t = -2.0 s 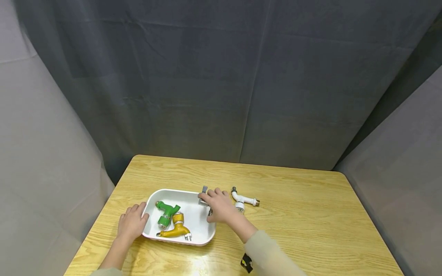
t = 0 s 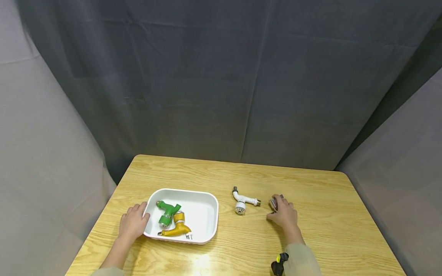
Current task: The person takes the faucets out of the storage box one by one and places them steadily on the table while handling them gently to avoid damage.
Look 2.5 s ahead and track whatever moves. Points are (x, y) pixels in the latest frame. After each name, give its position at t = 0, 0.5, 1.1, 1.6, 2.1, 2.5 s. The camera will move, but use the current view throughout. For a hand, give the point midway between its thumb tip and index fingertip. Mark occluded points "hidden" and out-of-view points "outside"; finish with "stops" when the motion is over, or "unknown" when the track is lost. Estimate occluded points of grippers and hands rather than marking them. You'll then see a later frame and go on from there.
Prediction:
right hand: (275, 203) (276, 204) (276, 204) (276, 203) (273, 194) unknown

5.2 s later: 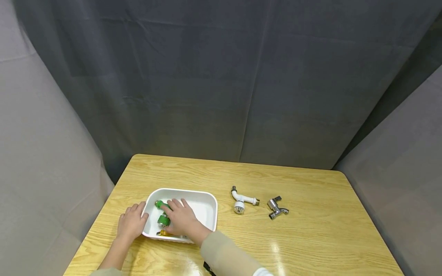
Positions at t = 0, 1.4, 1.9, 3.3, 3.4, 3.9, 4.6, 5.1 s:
green faucet: (166, 212) (173, 212) (175, 212) (189, 199) (193, 198) (208, 193) (232, 197) (238, 210)
yellow faucet: (170, 232) (181, 235) (188, 229) stops
right hand: (171, 215) (178, 220) (180, 220) (192, 207) (195, 206) (209, 200) (231, 204) (238, 216)

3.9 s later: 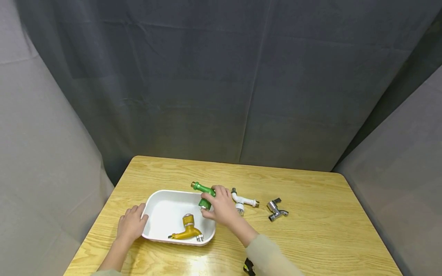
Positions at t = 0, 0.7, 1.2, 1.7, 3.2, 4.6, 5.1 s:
green faucet: (208, 195) (232, 199) (238, 212) (238, 223) stops
right hand: (209, 201) (231, 206) (238, 217) (238, 228) (240, 227) (214, 202) (199, 208)

